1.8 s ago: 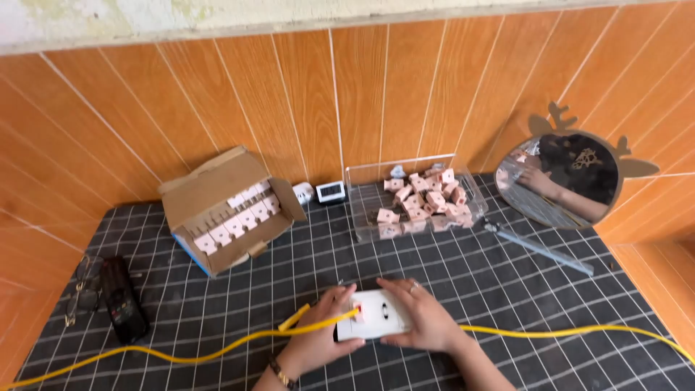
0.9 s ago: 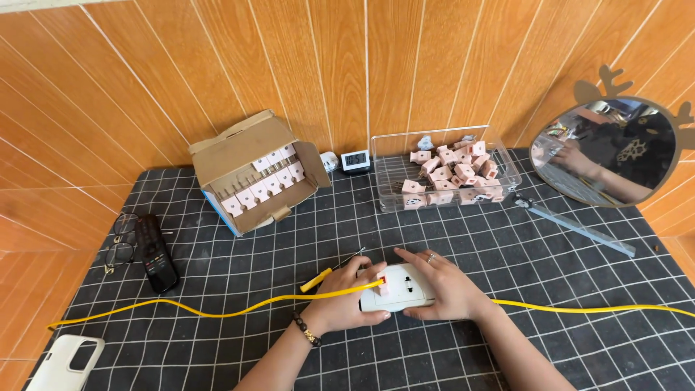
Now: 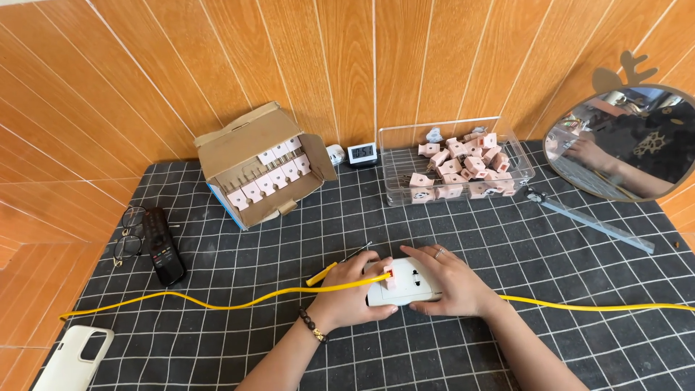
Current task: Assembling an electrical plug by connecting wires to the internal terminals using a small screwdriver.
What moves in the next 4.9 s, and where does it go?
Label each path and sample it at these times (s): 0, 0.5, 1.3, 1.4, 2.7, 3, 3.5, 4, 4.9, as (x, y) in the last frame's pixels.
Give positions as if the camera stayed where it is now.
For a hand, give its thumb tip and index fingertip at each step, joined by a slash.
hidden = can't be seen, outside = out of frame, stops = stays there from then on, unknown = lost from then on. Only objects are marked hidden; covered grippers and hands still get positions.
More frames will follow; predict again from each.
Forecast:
pink plug with yellow cord: (388, 277) (375, 268) (401, 285) (415, 271) stops
white extension socket box: (403, 281) (399, 284) (409, 296) (403, 282) stops
left hand: (392, 309)/(389, 262) (374, 270)/(379, 261) (406, 297)/(403, 279) (401, 298)/(399, 261) (400, 301)/(389, 243) (400, 300)/(394, 257) stops
right hand: (412, 308)/(404, 248) (407, 312)/(400, 250) (399, 322)/(390, 261) (409, 310)/(405, 251) (412, 305)/(404, 246) (411, 305)/(401, 254) (410, 305)/(401, 255) (411, 306)/(401, 255) (410, 306)/(401, 246)

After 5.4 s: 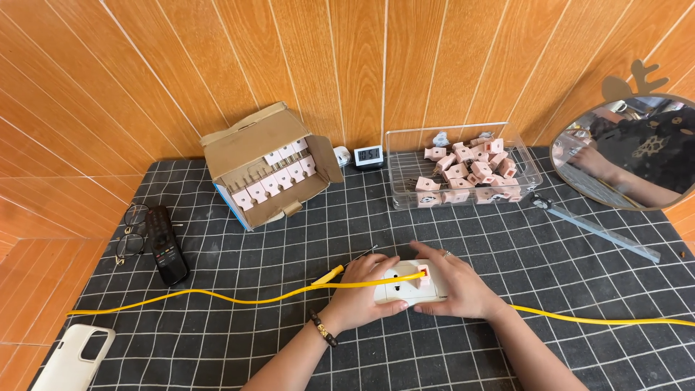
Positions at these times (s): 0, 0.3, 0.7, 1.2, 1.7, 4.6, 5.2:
white extension socket box: (409, 282) (410, 282) (410, 283) (410, 284) (409, 285) (384, 279) (395, 291)
left hand: (405, 305)/(398, 260) (406, 307)/(396, 252) (405, 306)/(399, 258) (406, 305)/(398, 257) (406, 305)/(399, 259) (367, 289)/(380, 281) (388, 315)/(387, 269)
right hand: (416, 310)/(413, 244) (416, 310)/(411, 251) (416, 311)/(409, 259) (416, 311)/(410, 257) (415, 312)/(410, 258) (395, 291)/(395, 256) (404, 318)/(401, 257)

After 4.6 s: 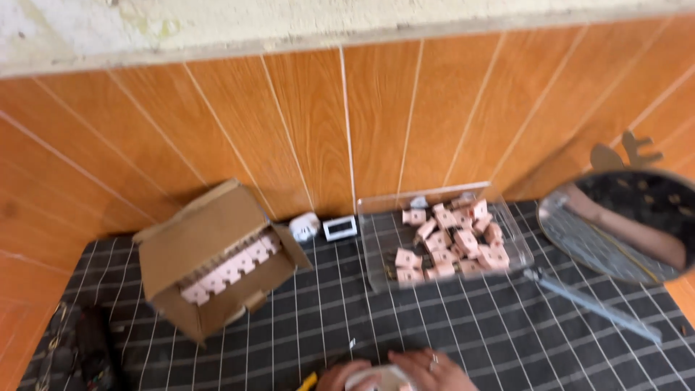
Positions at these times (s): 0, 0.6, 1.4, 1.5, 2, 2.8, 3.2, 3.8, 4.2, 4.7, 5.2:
white extension socket box: (382, 381) outside outside stops
left hand: (364, 387)/(377, 373) outside/(385, 385) outside/(381, 366) outside/(387, 375) outside/(388, 377) outside/(380, 369) outside/(381, 372) outside/(390, 382) outside/(390, 383) outside/(385, 377) outside/(390, 384)
right hand: outside/(393, 356) outside/(399, 364) outside/(404, 359) outside/(404, 361) stops

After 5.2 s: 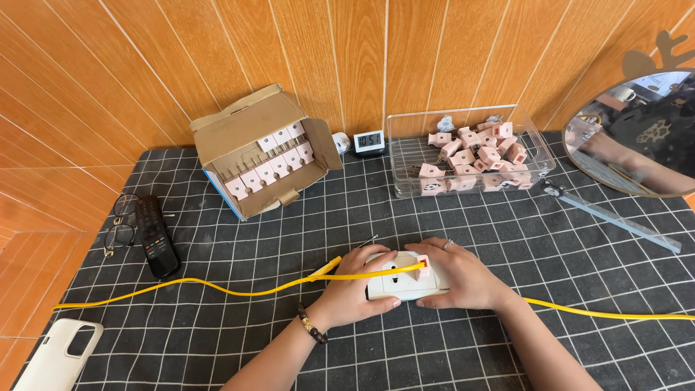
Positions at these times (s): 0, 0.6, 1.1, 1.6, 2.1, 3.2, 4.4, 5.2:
white extension socket box: (407, 276) (407, 275) (408, 275) (406, 277) (406, 276) (405, 275) (405, 273) (404, 261)
left hand: (397, 301)/(396, 254) (397, 303)/(392, 244) (397, 302)/(396, 252) (396, 302)/(395, 252) (396, 302)/(394, 248) (397, 299)/(395, 254) (398, 299)/(396, 254) (397, 272)/(401, 248)
right hand: (421, 306)/(408, 247) (422, 305)/(409, 248) (421, 306)/(408, 248) (421, 306)/(408, 247) (420, 306)/(408, 247) (419, 307)/(407, 248) (419, 305)/(407, 247) (418, 264)/(404, 250)

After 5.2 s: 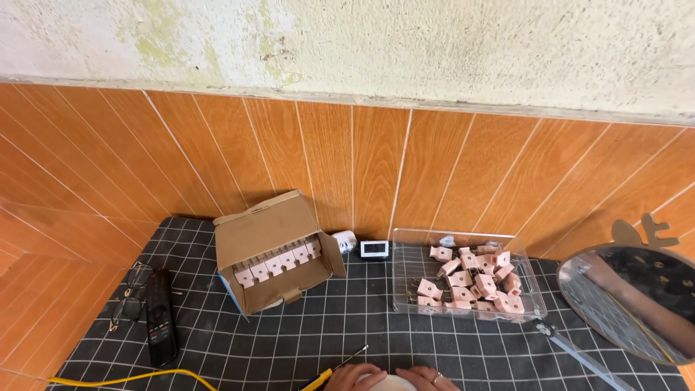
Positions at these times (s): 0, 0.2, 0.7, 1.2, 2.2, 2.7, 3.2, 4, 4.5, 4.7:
white extension socket box: (392, 384) (393, 385) outside outside outside outside outside outside (468, 356) (496, 356)
left hand: outside/(390, 369) outside/(388, 369) outside/(385, 379) outside/(386, 382) outside/(387, 389) outside/(387, 381) outside/(387, 378) outside outside outside
right hand: (405, 390)/(394, 370) outside/(397, 367) outside/(399, 373) outside/(398, 375) outside/(400, 382) outside/(400, 379) outside/(401, 377) outside/(399, 383) (453, 375)/(493, 355) (474, 367)/(527, 370)

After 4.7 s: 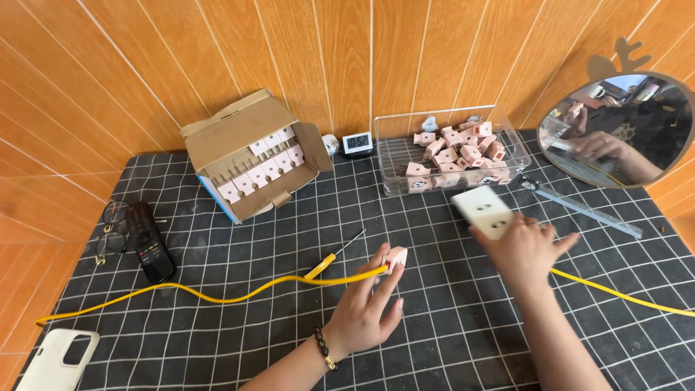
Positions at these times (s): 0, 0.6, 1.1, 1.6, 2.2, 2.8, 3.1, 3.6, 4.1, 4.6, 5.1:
pink plug with yellow cord: (395, 260) (401, 254) (415, 245) (414, 240) (415, 239) (416, 241) (414, 240) (420, 237) stops
white extension socket box: (490, 215) (505, 219) stops
small yellow-handled screwdriver: (330, 258) (330, 258) (337, 253) (346, 253) (372, 254) (372, 255) (367, 257) (370, 258) (365, 258) (374, 255) (370, 251)
left hand: (403, 301)/(403, 266) (412, 310)/(410, 262) (344, 255)/(346, 234) (343, 246)/(342, 234) (365, 259)/(370, 252) (360, 261)/(373, 257) (366, 259)/(367, 248) (362, 259)/(368, 253) (355, 254)/(364, 254) (368, 263)/(372, 250) (360, 260)/(371, 251)
right hand: (470, 228)/(519, 221) (409, 238)/(395, 262) (426, 234)/(401, 233) (425, 228)/(401, 229) (425, 229)/(403, 225) (419, 235)/(409, 225) (413, 240)/(410, 226) (416, 240)/(412, 224) (415, 239)/(413, 224) (432, 226)/(413, 214) (429, 231)/(410, 216)

